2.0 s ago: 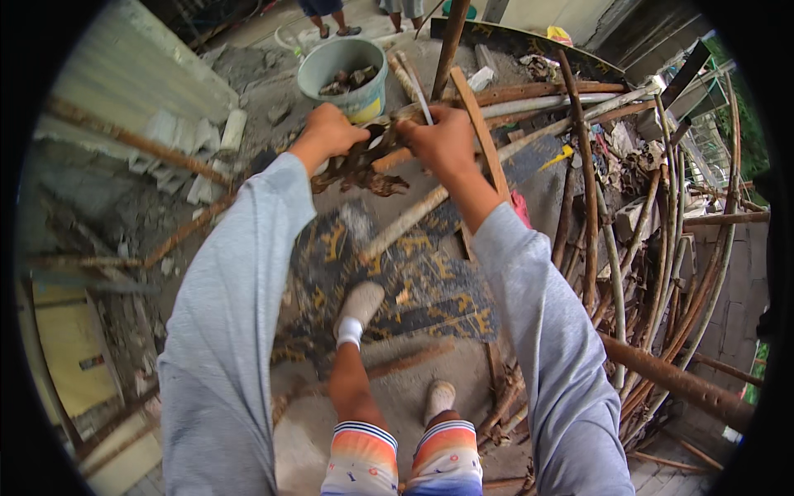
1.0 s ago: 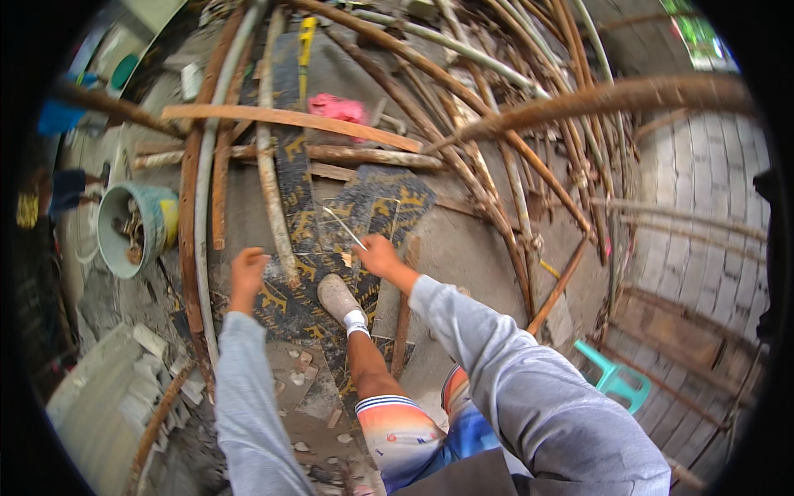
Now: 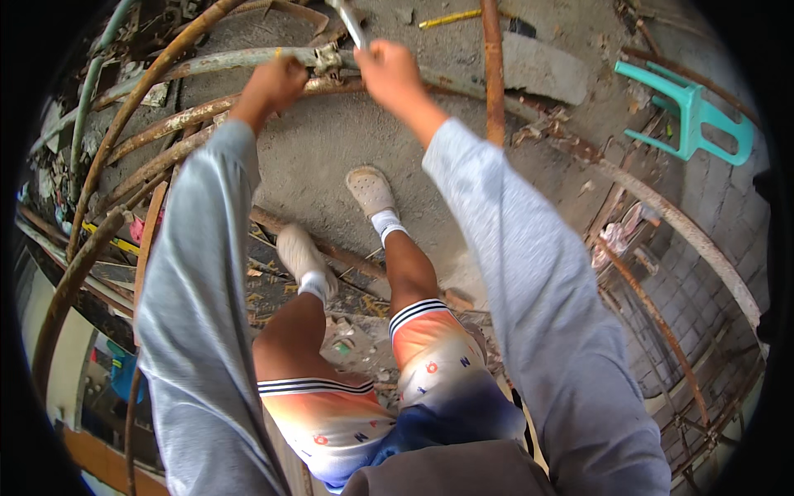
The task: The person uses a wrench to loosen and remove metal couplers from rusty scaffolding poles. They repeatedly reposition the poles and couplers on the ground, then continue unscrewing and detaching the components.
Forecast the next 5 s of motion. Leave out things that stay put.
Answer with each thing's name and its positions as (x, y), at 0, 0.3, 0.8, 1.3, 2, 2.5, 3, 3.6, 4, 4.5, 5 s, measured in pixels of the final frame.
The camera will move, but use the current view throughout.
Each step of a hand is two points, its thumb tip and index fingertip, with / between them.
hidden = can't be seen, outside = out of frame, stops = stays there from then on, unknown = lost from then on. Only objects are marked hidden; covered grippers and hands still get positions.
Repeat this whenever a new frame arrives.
silver wrench: (351, 25) (366, 33) (384, 45) (398, 78) (396, 90) (427, 121) (432, 132) (482, 84) (466, 46) (479, 19) (484, 28)
long rusty scaffolding pole: (134, 93) (134, 93) (134, 93) (134, 93) (134, 93) (134, 93) (272, 6) (235, 81) (233, 94) (265, 73) (280, 60)
rusty metal coupler: outside outside outside outside outside outside outside (495, 25) (496, 22) (456, 21) (435, 22)
grey scaffolding pole with coupler: (304, 58) (304, 58) (361, 63) (359, 54) (391, 63) (383, 100) stops
left hand: (303, 75)/(299, 68) (326, 53)/(327, 34) (339, 71)/(336, 41) (297, 60)/(289, 45) (292, 68)/(303, 50) (289, 52)/(303, 27) (306, 27)/(302, 11) (347, 58)/(345, 29) (408, 38)/(406, 19) (375, 36)/(375, 24) (388, 34)/(389, 8)
right hand: (355, 53)/(363, 69) (385, 21)/(378, 21) (387, 66)/(388, 67) (406, 95)/(414, 100) (399, 111)/(407, 118) (430, 144)/(438, 159) (433, 150)/(439, 164) (483, 114)/(483, 129) (480, 63)/(490, 74) (495, 35)/(500, 41) (490, 44)/(492, 48)

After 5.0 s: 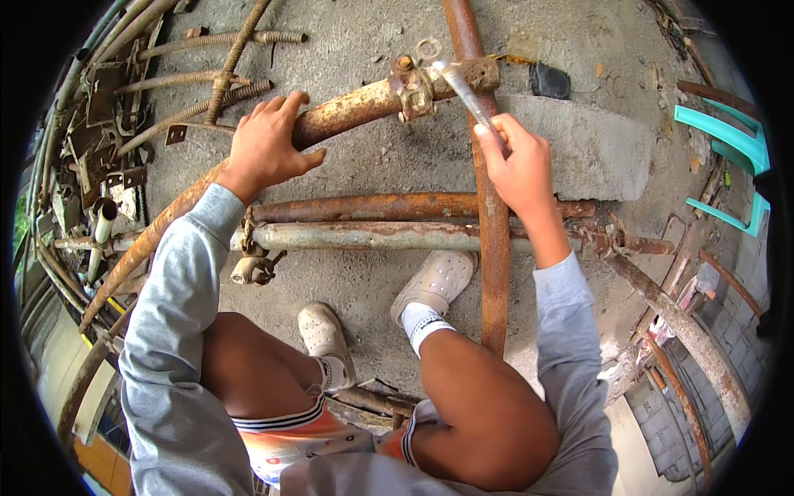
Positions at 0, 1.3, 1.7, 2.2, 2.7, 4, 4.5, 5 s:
silver wrench: (468, 97) (466, 68) (489, 61) (506, 163) (509, 162) (511, 107) (486, 87) (400, 16)
long rusty scaffolding pole: (254, 155) (246, 162) (262, 153) (282, 213) (288, 212) (294, 213) (295, 217) (239, 246)
rusty metal coupler: (412, 89) (429, 86) (451, 80) (476, 154) (476, 155) (479, 158) (476, 165) (497, 154)
left hand: (315, 142)/(306, 99) (337, 129)/(332, 111) (357, 119)/(351, 102) (379, 191)/(372, 168) (383, 195)/(377, 173) (382, 195)/(377, 175) (379, 203)/(373, 180) (384, 210)/(367, 173)
right hand: (482, 128)/(488, 133) (509, 85)/(517, 76) (529, 75)/(538, 70) (534, 173)/(566, 175) (534, 215)/(534, 188) (538, 65)/(555, 71) outside (371, 22)/(396, 25)

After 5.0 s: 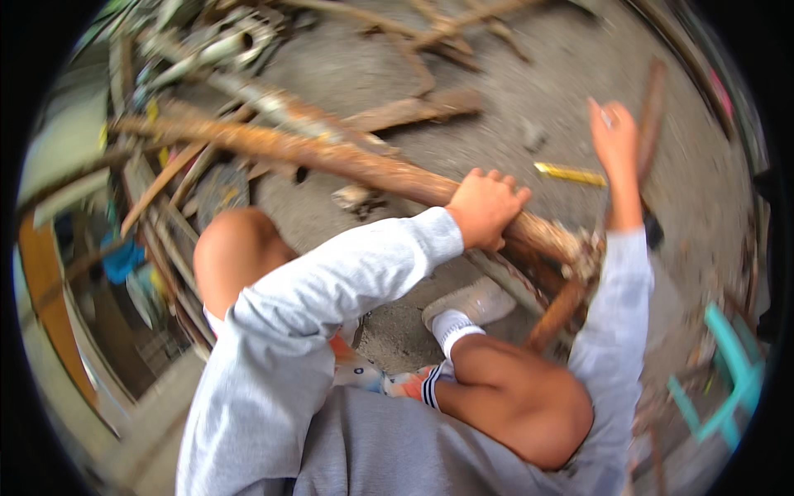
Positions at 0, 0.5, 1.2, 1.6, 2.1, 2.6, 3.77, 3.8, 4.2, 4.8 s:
silver wrench: (607, 118) (544, 177) (572, 263) (587, 267) (595, 314) hidden (531, 352) (531, 356) (576, 346) (654, 298)
long rusty scaffolding pole: (366, 167) (313, 133) (378, 163) (380, 161) (462, 189) (469, 191) (459, 187) (458, 187) (463, 183) (460, 193)
rusty metal coupler: (583, 257) (605, 282) (580, 258) (582, 255) (570, 239) (567, 239) (559, 233) (557, 231) (559, 222) (563, 246)
left hand: (494, 236)/(505, 200) (482, 226)/(485, 209) (453, 202)/(456, 185) (453, 201)/(455, 185) (451, 205)/(454, 180) (454, 206)/(456, 177) (448, 205)/(451, 176) (447, 206)/(450, 176) (450, 202)/(454, 175) (449, 207)/(448, 181)
right hand: (588, 104)/(597, 119) (516, 162)/(531, 176) (485, 301)/(498, 311) (558, 302)/(574, 297) (591, 319)/(606, 326) (587, 328)/(597, 324) (521, 360)/(524, 360) (522, 369)/(526, 368) (599, 378)/(599, 372) (640, 309)/(641, 295)

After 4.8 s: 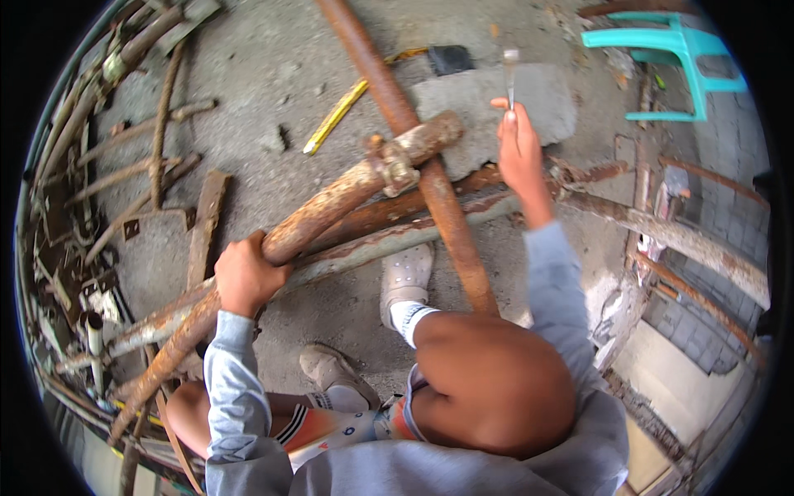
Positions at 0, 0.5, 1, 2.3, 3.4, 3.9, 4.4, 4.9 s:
silver wrench: (511, 89) (422, 155) (414, 134) (383, 189) (364, 181) (422, 112) (330, 168) (431, 136)
long rusty scaffolding pole: (280, 244) (282, 244) (281, 244) (276, 240) (275, 245) (272, 245) (201, 318) (273, 247)
right hand: (512, 115)/(499, 104) (468, 173)/(441, 148) (464, 142)/(435, 131) (362, 302)/(374, 287) (318, 295)/(315, 278) (477, 89)/(481, 89) (259, 254)/(265, 247) (490, 136)/(496, 129)

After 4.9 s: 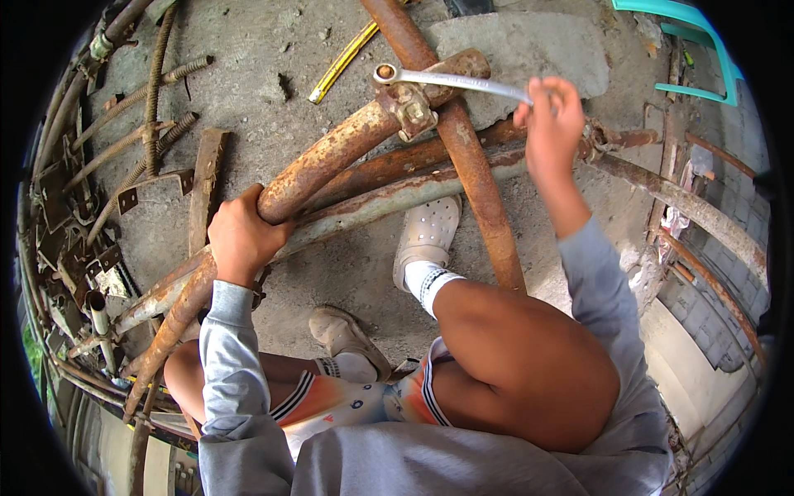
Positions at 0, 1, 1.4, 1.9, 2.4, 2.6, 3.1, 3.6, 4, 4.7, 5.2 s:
silver wrench: (455, 81) (445, 30) (441, 13) (488, 81) (443, 85) (444, 98) (445, 72) (438, 71) (437, 77) (444, 78) (459, 61)
right hand: (523, 84)/(529, 78) (234, 46)/(251, 40) outside (543, 75)/(541, 80) (513, 92)/(499, 75) (510, 75)/(488, 60) (511, 69)/(500, 56) (508, 66)/(499, 56) (507, 69)/(502, 58) (503, 75)/(507, 68) (513, 72)/(523, 66)

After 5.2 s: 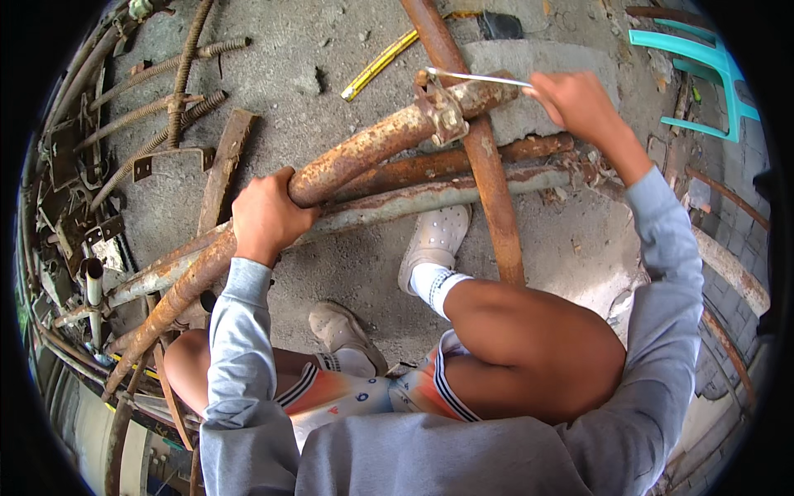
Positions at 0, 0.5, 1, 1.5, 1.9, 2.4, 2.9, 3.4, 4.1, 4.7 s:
silver wrench: (481, 78) (472, 79) (472, 110) (477, 105) (502, 6) (468, 107) (460, 107) (281, 120) (461, 65) (502, 107)
long rusty scaffolding pole: (305, 186) (304, 188) (303, 191) (303, 191) (302, 186) (298, 176) (215, 237) (211, 225) (249, 216) (130, 234)
rusty metal coupler: (443, 113) (441, 114) (439, 115) (439, 116) (430, 112) (430, 104) (418, 105) (401, 111) (380, 123) (352, 140)
left hand: (308, 207)/(291, 186) (308, 209)/(290, 191) (307, 206)/(290, 186) (307, 209)/(289, 190) (308, 207)/(290, 182) (318, 194)/(288, 175) (305, 184)/(285, 176) (287, 170)/(277, 162) (374, 165)/(349, 123) (306, 84)/(262, 46)
right hand: (528, 92)/(537, 88) (519, 96)/(529, 92) (506, 101)/(526, 97) (505, 95)/(521, 87) (510, 20)/(485, 58) (391, 123)/(375, 130) (358, 125)/(340, 124) (251, 127)/(247, 137) (425, 122)/(460, 120) (386, 119)/(421, 126)

